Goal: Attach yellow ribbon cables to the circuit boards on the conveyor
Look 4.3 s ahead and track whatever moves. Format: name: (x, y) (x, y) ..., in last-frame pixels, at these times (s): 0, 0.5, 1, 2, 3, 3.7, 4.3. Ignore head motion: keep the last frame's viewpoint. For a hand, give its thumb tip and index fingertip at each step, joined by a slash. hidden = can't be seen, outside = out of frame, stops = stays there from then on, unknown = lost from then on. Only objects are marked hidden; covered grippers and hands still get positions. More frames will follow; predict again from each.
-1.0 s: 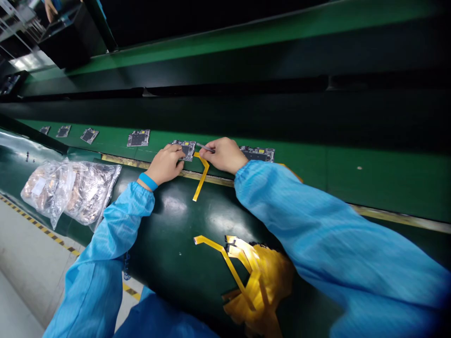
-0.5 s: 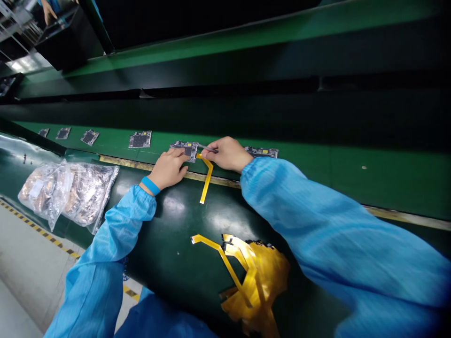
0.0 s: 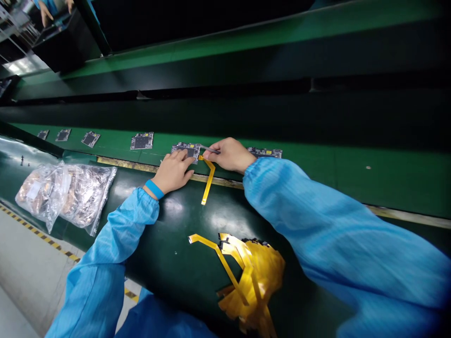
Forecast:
yellow ribbon cable: (211, 177) (218, 177) (230, 178) hidden (373, 153) stops
yellow ribbon cable: (220, 253) (220, 253) (220, 253) (220, 253) (219, 254) (218, 195) (217, 175)
dark circuit board: (186, 152) (192, 153) (198, 154) (211, 148) (294, 145) stops
dark circuit board: (142, 141) (142, 141) (142, 141) (142, 141) (142, 141) (142, 141) (188, 143)
metal tweezers: (212, 150) (218, 151) (225, 151) (221, 152) (216, 236) (225, 176) (224, 154)
left hand: (190, 170)/(193, 160) (209, 179)/(207, 159) (217, 180)/(212, 161) (300, 245)/(280, 234) (195, 221)/(193, 224) (190, 168)/(192, 171) (189, 152)/(193, 143)
right hand: (204, 156)/(203, 159) (210, 157)/(208, 159) (215, 150)/(215, 155) (218, 161)/(213, 154) (211, 238)/(217, 246) (207, 178)/(214, 183) (206, 157)/(209, 156)

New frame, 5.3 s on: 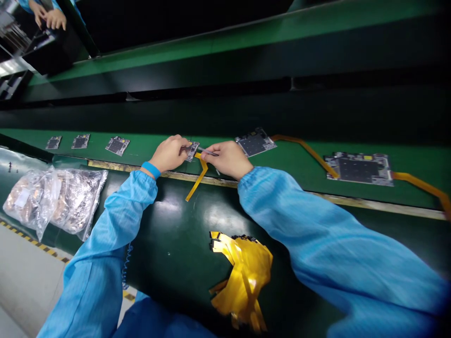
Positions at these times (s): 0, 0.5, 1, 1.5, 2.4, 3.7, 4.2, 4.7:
yellow ribbon cable: (203, 173) (209, 174) (215, 176) (220, 175) (238, 179) hidden hidden (335, 157)
dark circuit board: (186, 150) (190, 149) (195, 150) (202, 150) (212, 152) (279, 146) stops
metal tweezers: (210, 152) (217, 152) (222, 154) (228, 153) (239, 154) hidden hidden hidden
left hand: (181, 151)/(188, 147) (186, 164)/(191, 155) (190, 166)/(196, 155) (203, 173)/(207, 157) (227, 181)/(226, 158) unknown
right hand: (198, 155)/(201, 157) (206, 156)/(207, 158) (209, 158)/(211, 160) (215, 158)/(217, 161) (227, 154)/(228, 158) unknown

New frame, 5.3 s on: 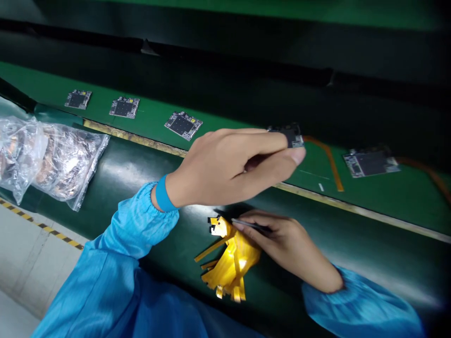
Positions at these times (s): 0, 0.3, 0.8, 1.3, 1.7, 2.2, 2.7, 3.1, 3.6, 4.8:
yellow ribbon cable: (220, 243) (229, 219) (247, 208) (281, 197) (274, 174) (267, 163) (261, 156) (259, 156) (252, 159) (266, 166)
dark circuit board: (183, 125) (183, 125) (183, 125) (183, 125) (208, 130) (207, 132) (212, 128) (222, 126) (235, 129) (255, 134)
metal tweezers: (252, 225) (266, 212) (265, 202) (271, 183) (261, 156) (254, 144) (253, 135) (251, 136) (244, 139) (257, 143)
left hand: (291, 142)/(257, 180) (246, 186)/(240, 189) (242, 193)/(238, 196) (240, 174)/(239, 177) (205, 132)/(211, 126) (195, 143)/(210, 126) (205, 135)/(206, 125) (218, 140)/(213, 135) (212, 137)/(215, 138) (235, 170)/(241, 148)
right hand: (235, 223)/(231, 226) (243, 211)/(237, 211) (242, 202)/(238, 200) (247, 180)/(245, 183) (240, 154)/(239, 160) (232, 143)/(232, 143) (232, 135)/(232, 138) (233, 136)/(234, 140) (231, 140)/(231, 143) (241, 146)/(241, 150)

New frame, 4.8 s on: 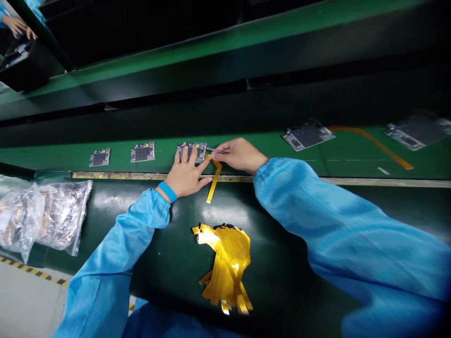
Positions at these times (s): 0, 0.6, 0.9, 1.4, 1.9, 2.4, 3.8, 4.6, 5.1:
yellow ribbon cable: (218, 172) (231, 174) (236, 174) (242, 176) stops
yellow ribbon cable: hidden hidden hidden hidden (209, 253) (210, 206) (206, 171) (218, 171) (227, 172)
dark circuit board: (192, 153) (200, 153) (202, 153) (208, 157) stops
dark circuit board: (142, 152) (142, 152) (142, 152) (156, 154) (161, 154) (162, 155) (179, 153) (187, 153) (193, 153)
metal tweezers: (218, 150) (225, 153) (230, 151) (217, 217) (216, 229) (213, 180) (204, 150) (212, 149) (221, 148)
left hand: (209, 178)/(208, 158) (216, 178)/(214, 158) (217, 178)/(218, 159) (163, 165)/(166, 157) (162, 164)/(171, 149) (161, 159)/(171, 150) (179, 161)/(183, 160) (200, 175)/(201, 158) (213, 177)/(209, 158)
right hand: (207, 156)/(210, 159) (215, 154)/(217, 156) (220, 153)/(222, 155) (209, 219)/(213, 217) (207, 231)/(212, 238) (197, 183)/(207, 194) (196, 153)/(196, 155) (205, 153)/(204, 155) (210, 148)/(211, 153)

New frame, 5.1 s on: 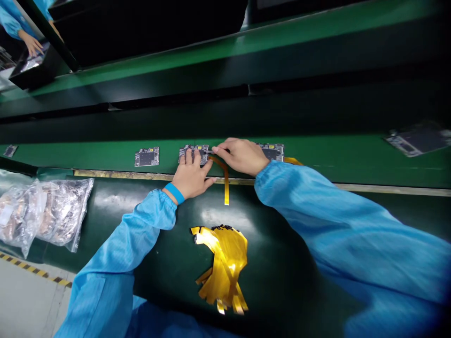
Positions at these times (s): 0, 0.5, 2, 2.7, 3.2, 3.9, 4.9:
yellow ribbon cable: (226, 175) hidden (261, 172) stops
yellow ribbon cable: hidden hidden (212, 233) (220, 185) (212, 176) (218, 175) (234, 178)
dark circuit board: (194, 155) (199, 156) (266, 152) stops
dark circuit board: (147, 157) (147, 157) (147, 157) (180, 154) (183, 156) (188, 156) (199, 156)
metal tweezers: (221, 151) hidden (217, 210) (224, 164) (212, 154) (215, 153) (226, 155)
left hand: (213, 179)/(209, 160) (219, 179)/(216, 160) (199, 214)/(199, 215) (187, 159)/(186, 150) (181, 157)/(188, 152) (195, 174)/(196, 165) (219, 180)/(215, 163)

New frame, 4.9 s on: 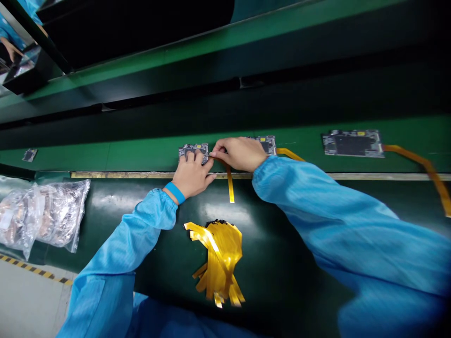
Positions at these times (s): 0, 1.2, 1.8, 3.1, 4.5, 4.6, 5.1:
yellow ribbon cable: (229, 173) (363, 153) stops
dark circuit board: (194, 153) (287, 131) stops
metal tweezers: (221, 150) (182, 187) (180, 187) (180, 186) (189, 190) stops
left hand: (215, 175)/(210, 159) (192, 187)/(191, 176) (190, 185)/(190, 177) (190, 185)/(189, 178) (193, 189)/(199, 180) stops
right hand: (210, 153)/(214, 156) (184, 189)/(182, 188) (181, 189)/(180, 187) (182, 189)/(184, 189) (192, 192)/(189, 194) stops

